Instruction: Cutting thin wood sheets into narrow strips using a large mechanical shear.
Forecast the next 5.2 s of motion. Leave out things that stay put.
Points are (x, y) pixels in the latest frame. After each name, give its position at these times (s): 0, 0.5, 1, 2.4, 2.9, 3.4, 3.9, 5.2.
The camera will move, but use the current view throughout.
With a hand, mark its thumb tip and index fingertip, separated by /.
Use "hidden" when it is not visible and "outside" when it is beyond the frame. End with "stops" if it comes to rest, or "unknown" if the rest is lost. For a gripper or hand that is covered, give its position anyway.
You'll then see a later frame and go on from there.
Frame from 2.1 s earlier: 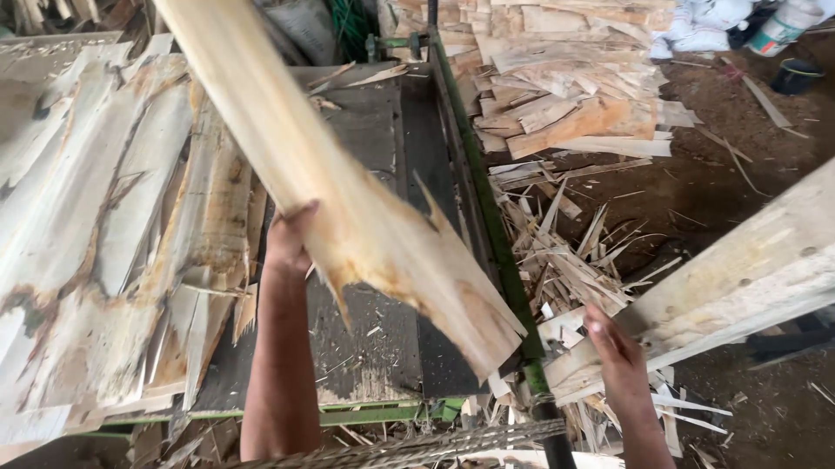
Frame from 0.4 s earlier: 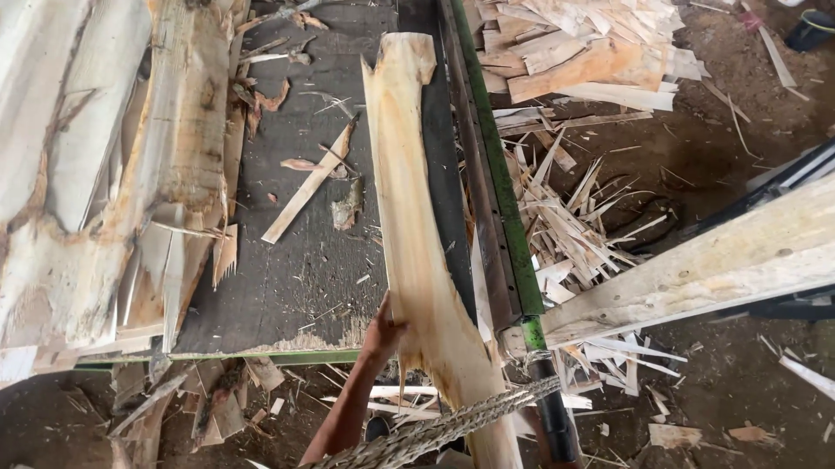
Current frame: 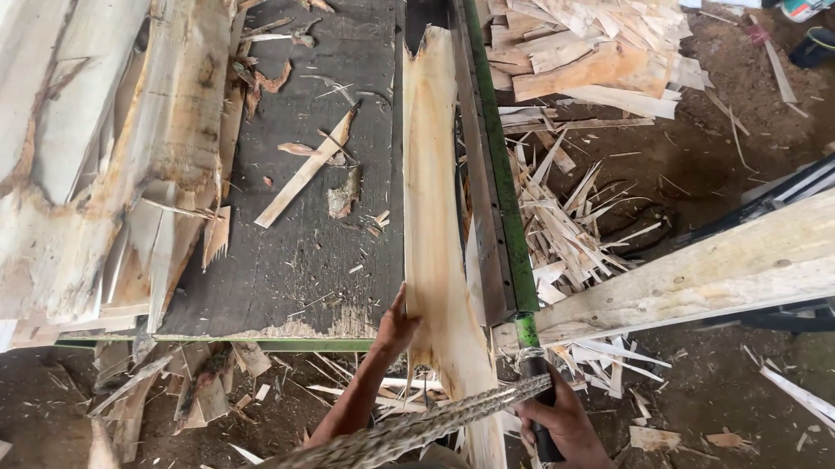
pale wood veneer sheet: (436, 248) (442, 235) (445, 206) (441, 185) (429, 179) (428, 177) (435, 171) (416, 179)
green shear blade arm with handle: (498, 195) (484, 187) (485, 181) (488, 188) (466, 189) (459, 194) (468, 195) (481, 184)
left hand: (420, 319)/(400, 283) (422, 291)/(407, 262) (433, 265)/(418, 239) (436, 252)/(419, 228) (435, 255)/(418, 231) (439, 255)/(424, 224) (439, 255)/(431, 222) (413, 274)/(413, 264)
right hand: (524, 398)/(522, 366) (510, 398)/(509, 366) (516, 391)/(514, 360) (508, 379)/(513, 353) (492, 385)/(500, 362) (481, 379)/(492, 355) (499, 376)/(503, 373) (505, 389)/(515, 360)

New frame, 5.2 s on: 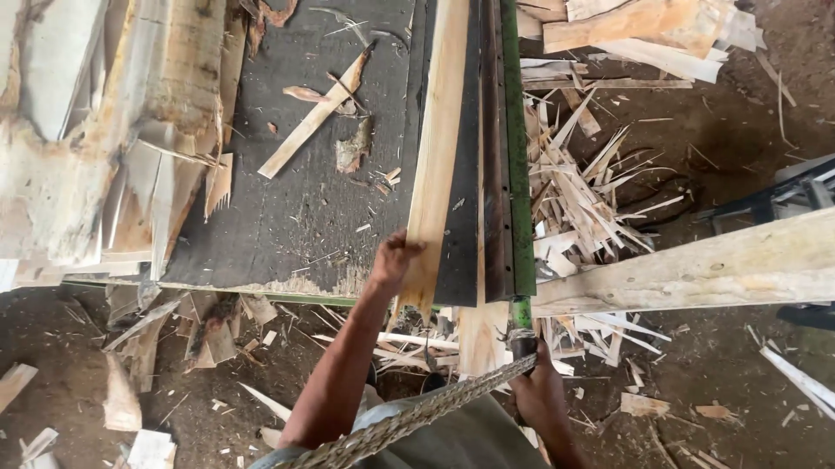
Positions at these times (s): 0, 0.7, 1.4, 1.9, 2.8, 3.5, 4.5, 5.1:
pale wood veneer sheet: (437, 143) (255, 177) (262, 214) (261, 203) (252, 202) (369, 208) (286, 191) (253, 206)
green shear blade arm with handle: (510, 156) (522, 173) (507, 177) (500, 178) (489, 184) (507, 167) (502, 179) (498, 178)
left hand: (425, 246)/(426, 235) (400, 188)/(394, 185) (398, 211)/(394, 209) (399, 214)/(394, 210) (394, 215)/(388, 211) (327, 293)/(327, 286) (242, 217)/(240, 220) (274, 204)/(268, 199)
right hand: (512, 372)/(525, 343) (521, 363)/(534, 336) (501, 358)/(517, 339) (499, 361)/(516, 338) (487, 357)/(499, 338) (504, 370)/(514, 346) (492, 358)/(511, 348) (492, 357)/(506, 344)

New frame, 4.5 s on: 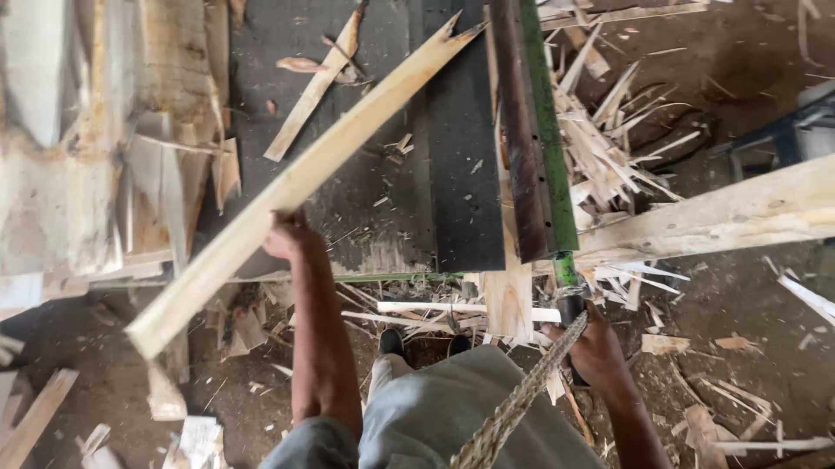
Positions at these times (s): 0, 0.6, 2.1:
pale wood veneer sheet: (307, 176) (276, 195) (265, 199)
left hand: (267, 209)/(264, 212) (296, 191)/(289, 187) (349, 192)/(342, 190)

